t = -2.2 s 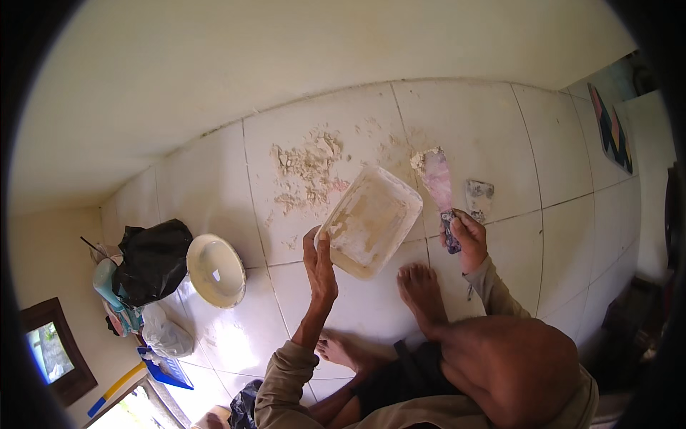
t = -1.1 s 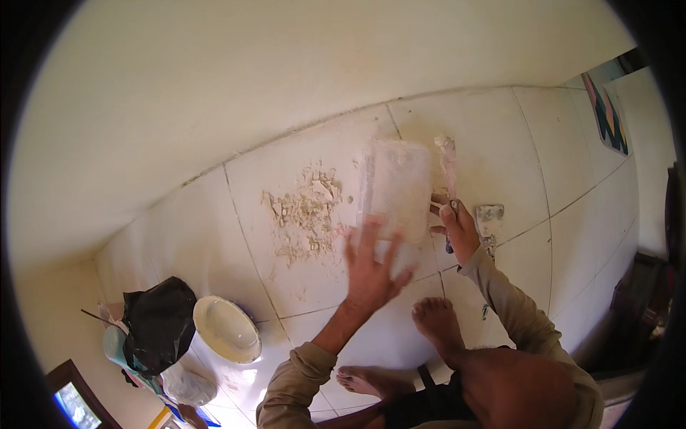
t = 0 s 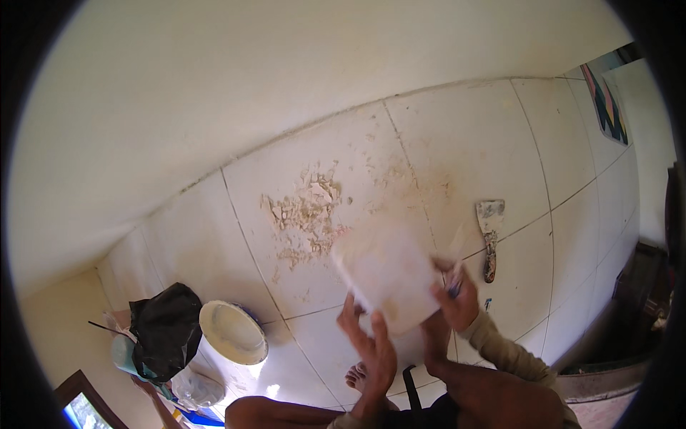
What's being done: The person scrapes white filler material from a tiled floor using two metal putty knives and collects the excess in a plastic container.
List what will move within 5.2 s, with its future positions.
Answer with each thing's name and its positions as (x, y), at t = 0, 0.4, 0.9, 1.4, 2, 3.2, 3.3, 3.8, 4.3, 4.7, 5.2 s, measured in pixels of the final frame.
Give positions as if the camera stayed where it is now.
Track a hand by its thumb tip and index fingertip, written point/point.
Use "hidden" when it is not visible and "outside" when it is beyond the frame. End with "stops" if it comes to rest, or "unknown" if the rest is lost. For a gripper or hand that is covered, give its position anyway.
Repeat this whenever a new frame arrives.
translucent rectangular plastic container: (388, 273) (377, 313) stops
narrow pink-bladed putty knife: (457, 263) (420, 271) (374, 272) (351, 265) (340, 272) (343, 272) (340, 273) (325, 284) (337, 286) (329, 293) (354, 280)
wide gray-bladed putty knife: (490, 238) (490, 238) (495, 243) (420, 221) (450, 166) (527, 127) (544, 132) (522, 120) (416, 120) (410, 133) (435, 212)
left hand: (376, 313)/(352, 294) (417, 303)/(403, 282) (378, 275)/(388, 274) (350, 270)/(363, 263) (337, 279)/(352, 272) (339, 277)/(354, 276) (338, 278)/(351, 277) (322, 290)/(335, 286) (334, 296)/(349, 293) (326, 301)/(342, 295) (354, 285)/(366, 281)
right hand: (433, 284)/(439, 263) (421, 300)/(425, 278) (486, 262)/(504, 242) (426, 236)/(420, 207) (456, 176)/(441, 158) (533, 133)/(526, 121) (545, 141)/(536, 129) (532, 123)/(514, 121) (425, 126)/(404, 127) (417, 143)/(392, 144) (450, 216)/(433, 206)

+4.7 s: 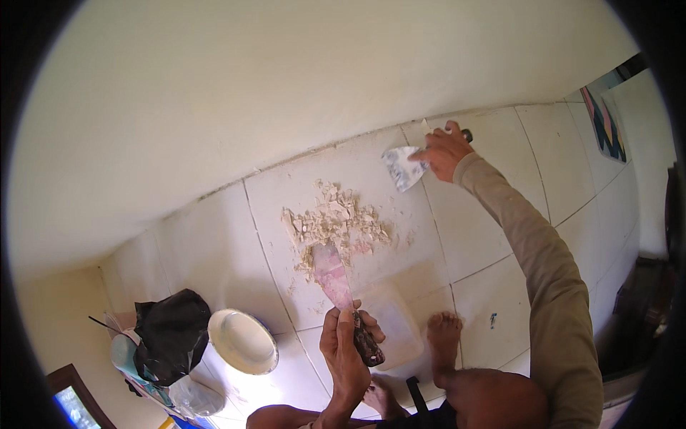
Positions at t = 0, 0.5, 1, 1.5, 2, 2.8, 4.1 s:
narrow pink-bladed putty knife: (346, 305) (369, 294) (405, 256) (416, 257) (410, 259) (408, 257) (396, 255)
wide gray-bladed putty knife: (423, 157) (445, 231) (453, 256) (429, 241) (425, 268) (430, 259) (420, 267)
left hand: (345, 312)/(359, 307) (369, 298)/(381, 295) (410, 257)/(414, 254) (419, 268)/(422, 261) (411, 263)/(416, 256) (412, 262)/(418, 262) (398, 258)/(399, 260)
right hand: (429, 166)/(406, 166) (459, 235)/(443, 226) (454, 257)/(450, 258) (429, 233)/(425, 244) (428, 253)/(422, 271) (428, 245)/(425, 259) (421, 261)/(416, 265)

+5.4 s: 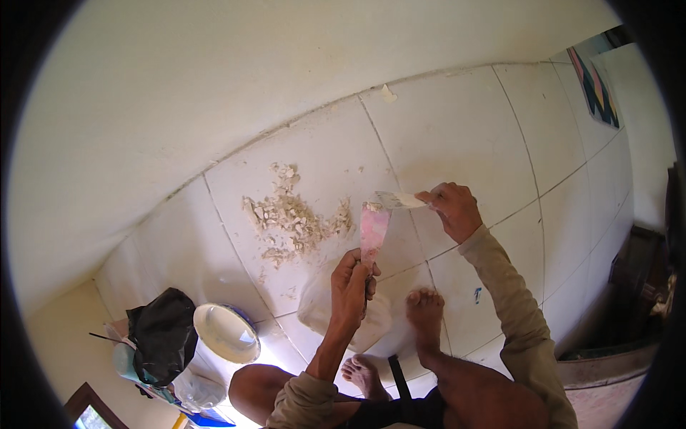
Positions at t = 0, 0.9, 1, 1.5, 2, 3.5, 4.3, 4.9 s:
translucent rectangular plastic container: (343, 309) (343, 309) (343, 309) (343, 309) (343, 310) (376, 339) (385, 367) (388, 359)
narrow pink-bladed putty knife: (369, 255) (324, 288) (296, 297) (345, 337) (437, 271) (428, 348) stops
wide gray-bladed putty knife: (420, 199) (427, 210) (442, 218) (462, 251) stops
left hand: (367, 265)/(375, 258) (333, 288)/(335, 276) (305, 294)/(303, 273) (355, 309)/(352, 305) (318, 316)/(291, 304) (331, 367)/(307, 349) (333, 399)/(314, 349) (336, 380)/(333, 336)
right hand: (434, 208)/(419, 199) (431, 221)/(435, 205) (440, 227)/(442, 220) (405, 321)/(386, 293) (450, 270)/(452, 250) (441, 344)/(444, 305) (463, 377)/(464, 328) (459, 358)/(454, 314)

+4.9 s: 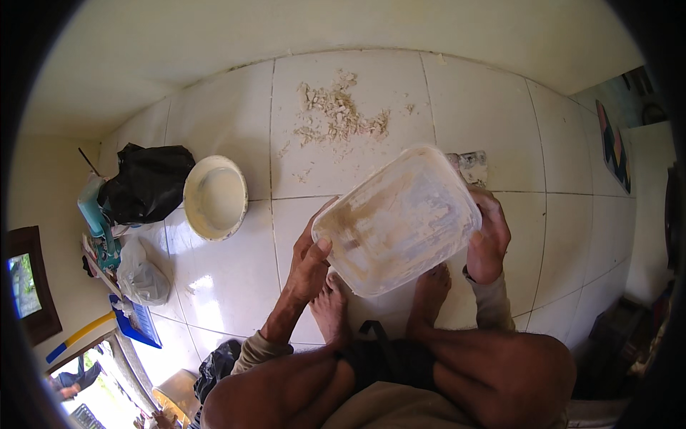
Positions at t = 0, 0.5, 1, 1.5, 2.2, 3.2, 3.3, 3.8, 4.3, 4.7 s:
translucent rectangular plastic container: (397, 222) (364, 217) (375, 218) (375, 222) (375, 222) (387, 227) (386, 228) (385, 226) (379, 229) (386, 229)
narrow pink-bladed putty knife: (456, 166) (456, 166) (462, 197) (359, 230) (354, 241) (363, 248) (366, 249) (389, 233) (370, 236) (400, 227)
left hand: (325, 239)/(336, 208) (329, 255)/(334, 237) (355, 257)/(345, 243) (344, 197)/(333, 170) (359, 175)/(367, 176) (358, 183)/(368, 185) (358, 184)/(368, 185) (359, 185)/(369, 186) (346, 188)/(355, 188) (358, 191)/(363, 192)
right hand: (476, 236)/(472, 192) (485, 206)/(486, 202) (456, 198)/(467, 180) (426, 209)/(415, 189) (379, 219)/(377, 210) (363, 260)/(358, 238) (361, 267)/(359, 244) (368, 248)/(366, 233) (350, 252)/(352, 236) (375, 246)/(375, 243)

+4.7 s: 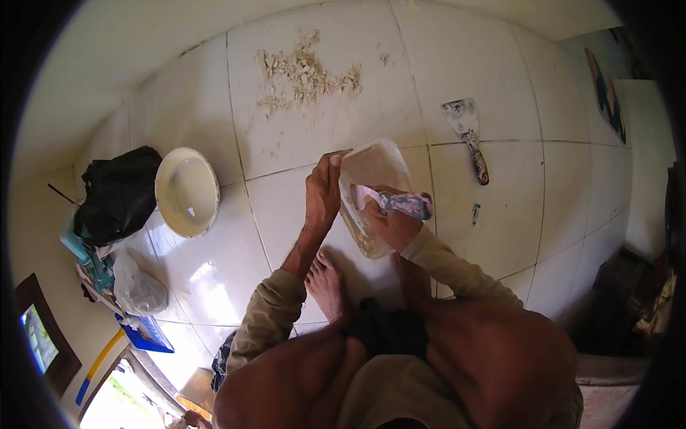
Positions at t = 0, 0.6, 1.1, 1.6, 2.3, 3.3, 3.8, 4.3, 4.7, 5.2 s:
narrow pink-bladed putty knife: (388, 201) (389, 211) (401, 199) (382, 234) (385, 206) (389, 203) (400, 217) (381, 193) (413, 221) (396, 202)
left hand: (337, 156)/(343, 156) (337, 159)/(344, 156) (339, 158)/(345, 155) (344, 158)/(348, 156) (350, 156)/(351, 156) (352, 158)/(351, 159) (354, 157)/(353, 157) (357, 155)/(353, 159) (356, 153)/(352, 156) (349, 159)/(350, 154)
right hand: (365, 213)/(365, 210) (361, 219)/(368, 217) (379, 205)/(376, 199) (381, 224)/(369, 221) (382, 206)/(368, 200) (388, 201)/(377, 194) (391, 205)/(378, 194) (389, 180)/(377, 158) (403, 218)/(392, 202) (395, 208)/(382, 191)

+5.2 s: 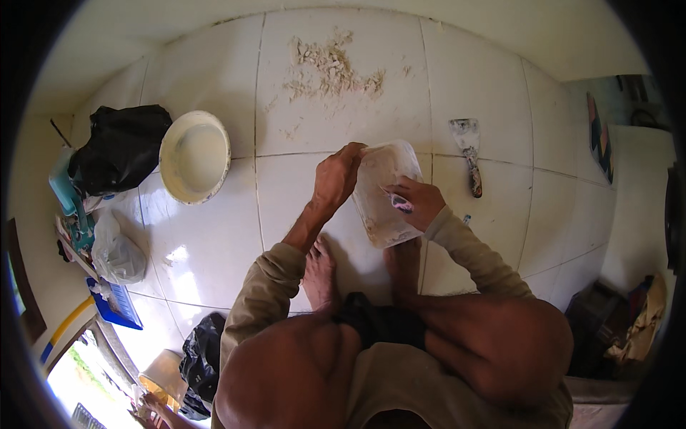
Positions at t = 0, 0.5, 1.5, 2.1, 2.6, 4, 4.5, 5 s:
translucent rectangular plastic container: (388, 194) (389, 189) (392, 191) (406, 193) stops
narrow pink-bladed putty knife: (397, 201) (397, 241) (370, 202) (415, 156) (416, 140) (341, 137) (324, 142) (328, 152)
wide gray-bladed putty knife: (469, 156) (469, 156) (469, 156) (469, 156) (469, 156) (376, 129) (406, 97) (414, 115)
left hand: (362, 153)/(362, 149) (354, 157)/(355, 151) (356, 162)/(362, 150) (351, 148)/(351, 139) (390, 144)/(388, 144) (340, 119)/(344, 112) (321, 117)/(329, 115) (324, 123)/(330, 124)
right hand: (395, 206)/(385, 188) (394, 234)/(381, 226) (384, 217)/(390, 213) (407, 178)/(406, 184) (409, 137)/(400, 135) (375, 107)/(366, 120) (400, 87)/(395, 95) (414, 102)/(405, 99)

